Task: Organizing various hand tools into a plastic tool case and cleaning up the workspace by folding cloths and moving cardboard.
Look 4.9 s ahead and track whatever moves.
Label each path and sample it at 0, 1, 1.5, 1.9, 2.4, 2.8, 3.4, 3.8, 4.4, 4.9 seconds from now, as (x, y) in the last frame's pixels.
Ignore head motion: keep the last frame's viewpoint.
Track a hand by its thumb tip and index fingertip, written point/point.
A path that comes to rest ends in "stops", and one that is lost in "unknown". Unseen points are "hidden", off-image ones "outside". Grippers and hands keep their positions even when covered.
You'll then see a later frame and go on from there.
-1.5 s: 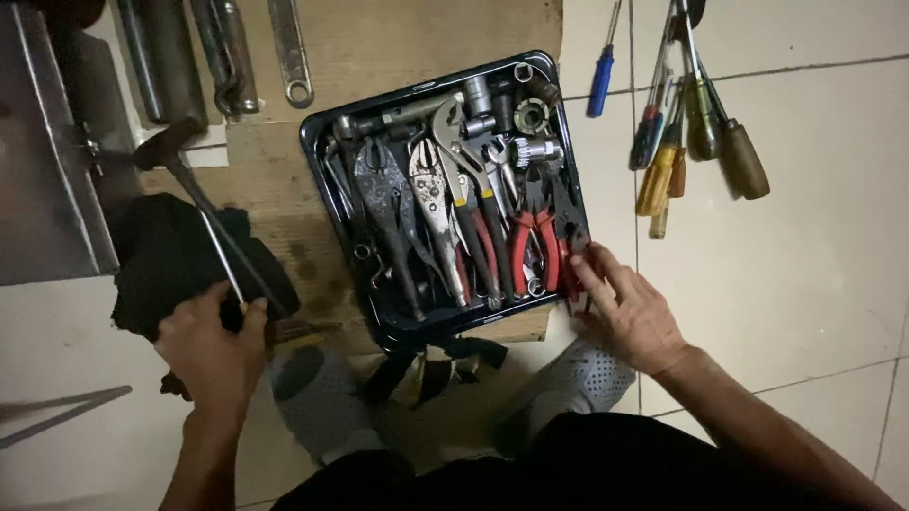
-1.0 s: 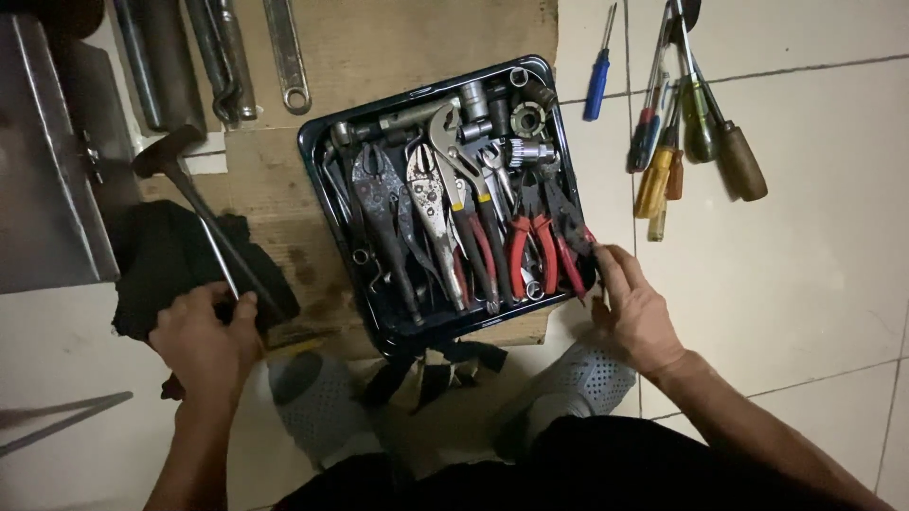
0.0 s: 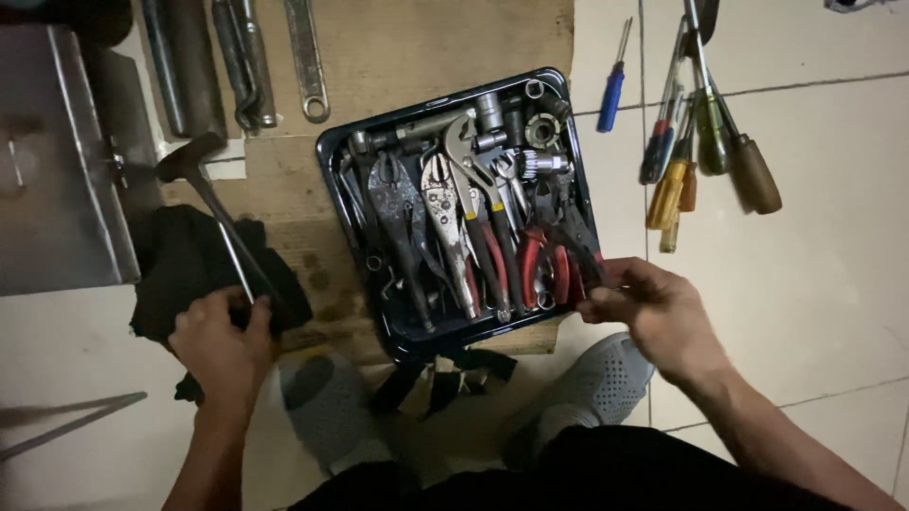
red-handled pliers with dark jaws: (579, 250) (576, 228) (587, 236) stops
groove-joint pliers with black and yellow handles: (480, 199) (480, 199) (480, 199) (480, 199) (483, 196) (489, 196) (514, 178) (516, 174) (503, 198) (503, 196)
silver locking pliers: (446, 220) (446, 220) (446, 220) (446, 220) (446, 220) (446, 220) (449, 193) (458, 205) (446, 219) (446, 219)
chrome ratchet wrench: (256, 57) (256, 57) (256, 57) (256, 57) (256, 57) (256, 57) (256, 57) (256, 57) (256, 57) outside
long steel wrench bars: (234, 60) (234, 60) (234, 60) (234, 60) (234, 60) (234, 60) (234, 60) (234, 60) (234, 60) outside
yellow T-handle wrench: (250, 298) (246, 289) (247, 291) (246, 280) (252, 303) stops
left hand: (261, 296)/(234, 294) (261, 294)/(245, 295) (264, 297)/(239, 294) (277, 289)/(243, 283) (382, 306)/(377, 293) (471, 287)/(471, 280) (501, 255)/(493, 235) (477, 261)/(463, 238) (287, 151)/(264, 133) (257, 62)/(220, 38)
right hand: (591, 301)/(591, 275) (555, 262)/(572, 214) (524, 272)/(550, 232) (511, 271)/(512, 261) (506, 322)/(506, 304) (508, 308)/(511, 292) (556, 268)/(553, 271) (560, 276)/(572, 253) (530, 308)/(547, 295) (545, 324)/(551, 310)

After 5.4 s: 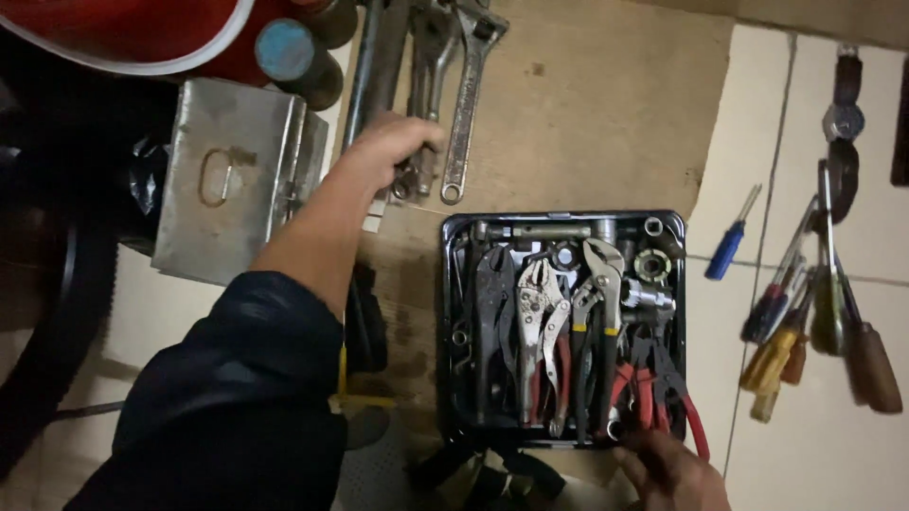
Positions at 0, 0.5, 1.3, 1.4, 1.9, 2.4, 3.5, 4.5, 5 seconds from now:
chrome ratchet wrench: (433, 97) (483, 205) (590, 345) (613, 342) (656, 331) stops
long steel wrench bars: (418, 92) (450, 188) (567, 332) (590, 329) (623, 340) (618, 332) stops
yellow T-handle wrench: (348, 348) (348, 348) (348, 348) (348, 348) (348, 348) (348, 348) (342, 307) (408, 350) (574, 391)
small thin-handled hammer: (356, 273) (356, 273) (356, 273) (356, 273) (356, 273) (356, 273) (345, 266) (390, 269) (555, 312)
left hand: (440, 154)/(440, 154) (484, 274)/(477, 263) (600, 422)/(607, 409) (624, 417)/(619, 407) (647, 437)/(633, 433) (627, 408)/(608, 397) (372, 285)/(337, 289) (422, 313)/(422, 310) (584, 330)/(578, 331)
right hand: (616, 458)/(621, 445) (604, 423)/(601, 417) (578, 403)/(566, 389) (603, 398)/(592, 397) (641, 381)/(650, 356) (648, 375)/(661, 350) (691, 379)/(700, 374) (649, 390)/(656, 367) (566, 446)/(562, 452)

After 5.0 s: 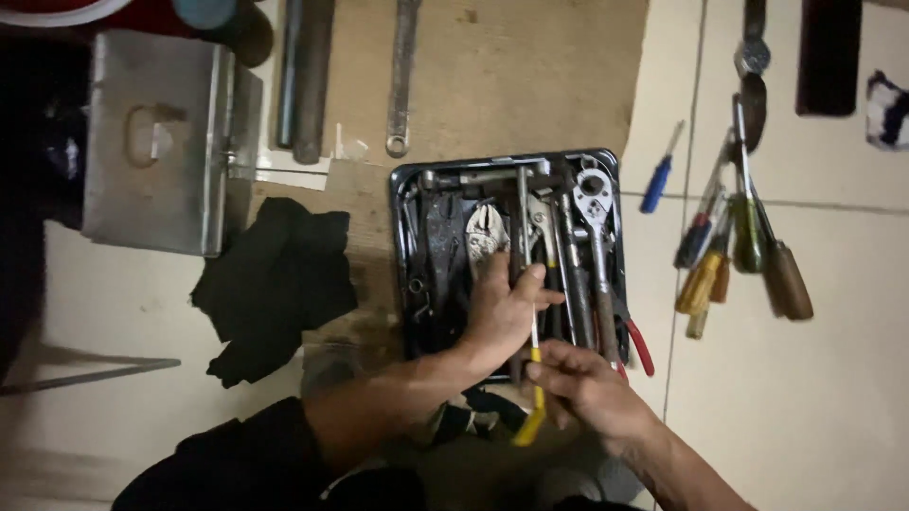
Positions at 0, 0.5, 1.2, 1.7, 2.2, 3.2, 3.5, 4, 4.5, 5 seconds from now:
yellow T-handle wrench: (533, 319) (555, 309) (548, 291) (540, 290) (543, 287) (545, 296) stops
small thin-handled hammer: (514, 255) (521, 251) (523, 273) stops
large adjustable wrench: (403, 60) (403, 60) (411, 55) (412, 54) (413, 97) (494, 297) (492, 285) stops
large block-headed hammer: (313, 74) (313, 74) (313, 74) (313, 74) (313, 74) (313, 74) (313, 74) (313, 74) (322, 25) (338, 49)
hammer with steel pipe handle: (288, 71) (288, 71) (288, 71) (288, 71) (288, 71) (288, 71) (288, 71) (288, 71) (298, 17) (316, 33)
left hand: (539, 262)/(534, 266) (532, 281)/(532, 290) (400, 151)/(393, 151) (417, 123)/(393, 100) (427, 157)/(422, 167) (515, 379)/(487, 379) (517, 361)/(483, 364) (331, 134)/(278, 99) (337, 107)/(288, 72) (352, 136)/(295, 95)
right hand: (528, 371)/(525, 378) (556, 368)/(556, 344) (564, 370)/(563, 313) (543, 377)/(553, 331) (547, 372)/(555, 327) (568, 357)/(572, 324) (542, 365)/(546, 334) (557, 376)/(560, 343) (566, 397)/(568, 366) (564, 392)/(568, 369)

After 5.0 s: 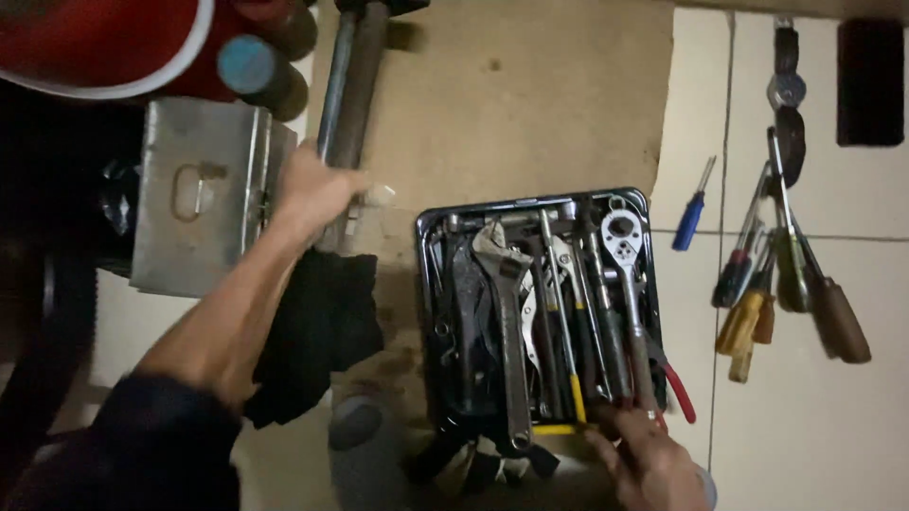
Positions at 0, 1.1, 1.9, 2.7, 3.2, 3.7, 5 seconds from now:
large adjustable wrench: (511, 329) (511, 329) (511, 329) (511, 330) (555, 331) (604, 333) (576, 384)
large block-headed hammer: (358, 106) (500, 312) (460, 335) (449, 343) (414, 316) (484, 323) (478, 309)
hammer with steel pipe handle: (337, 92) (472, 329) (428, 326) (467, 315) (386, 295) (474, 289) (521, 325)
left hand: (371, 186)/(317, 148) (488, 389)/(492, 401) (448, 382)/(453, 382) (493, 371)/(453, 363) (442, 351)/(418, 325) (511, 355)/(479, 341) (512, 379)/(502, 377)
right hand: (590, 440)/(594, 415) (500, 423)/(523, 364) (488, 450)/(502, 346) (497, 371)/(532, 304) (534, 382)/(551, 352) (590, 382)/(599, 355) (494, 358)/(504, 362)

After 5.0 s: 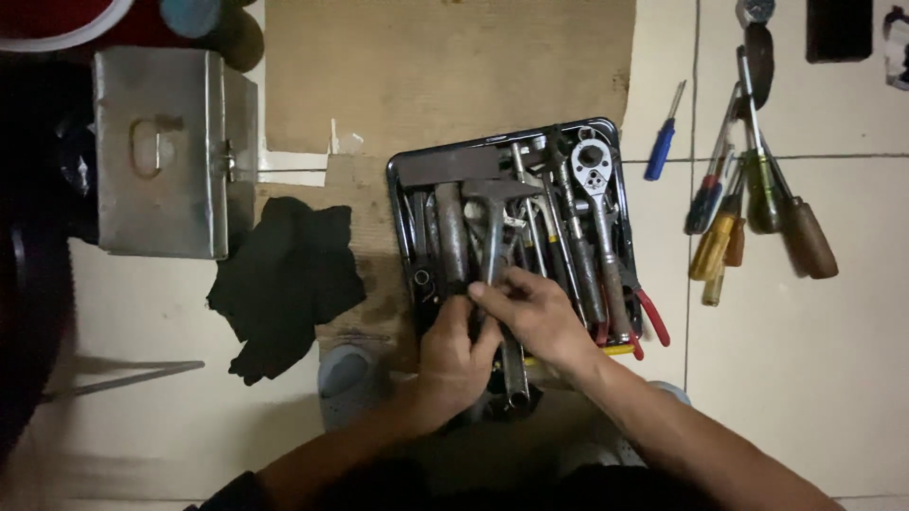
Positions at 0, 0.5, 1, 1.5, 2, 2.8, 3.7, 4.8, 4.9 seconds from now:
hammer with steel pipe handle: (493, 255) (509, 280) (489, 279) stops
bunch of screwdrivers: (713, 224) (713, 224) (713, 224) (713, 224) (726, 217) (709, 217) (643, 230) (553, 280) (553, 280)
small pale-yellow screwdriver: (713, 288) (713, 288) (713, 288) (713, 288) (713, 288) (700, 316) hidden hidden (687, 345)
left hand: (489, 311)/(480, 312) (486, 317)/(438, 261) (477, 303)/(436, 260) (478, 312)/(423, 272) (482, 311)/(421, 258) (487, 309)/(435, 259) (493, 309)/(427, 256) stops
right hand: (467, 289)/(480, 295) (575, 257)/(579, 248) (493, 312)/(499, 290) (696, 214)/(734, 205) (716, 218)/(792, 202) (683, 228)/(715, 230) (613, 260)/(629, 236) (607, 246)/(621, 218) (649, 205)/(663, 187)

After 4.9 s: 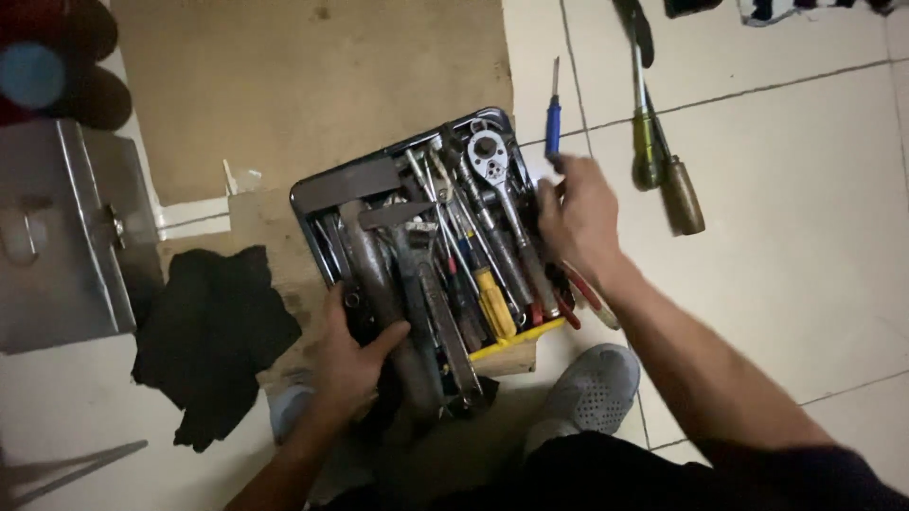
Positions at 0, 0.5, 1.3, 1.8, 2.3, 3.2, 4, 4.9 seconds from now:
red-handled pliers with dark jaws: (560, 281) (560, 281) (559, 258) (559, 255) (548, 236) (546, 256) stops
small blue screwdriver: (554, 114) (544, 132) (492, 257) stops
small pale-yellow screwdriver: (598, 305) (598, 305) hidden hidden hidden hidden (602, 278) (560, 249)
right hand: (541, 182)/(551, 162) (526, 178)/(542, 160) (566, 284)/(560, 273) (565, 290)/(560, 268) (550, 271)/(550, 243) (555, 277)/(547, 253) (598, 301)/(603, 291) (555, 275)/(554, 251)

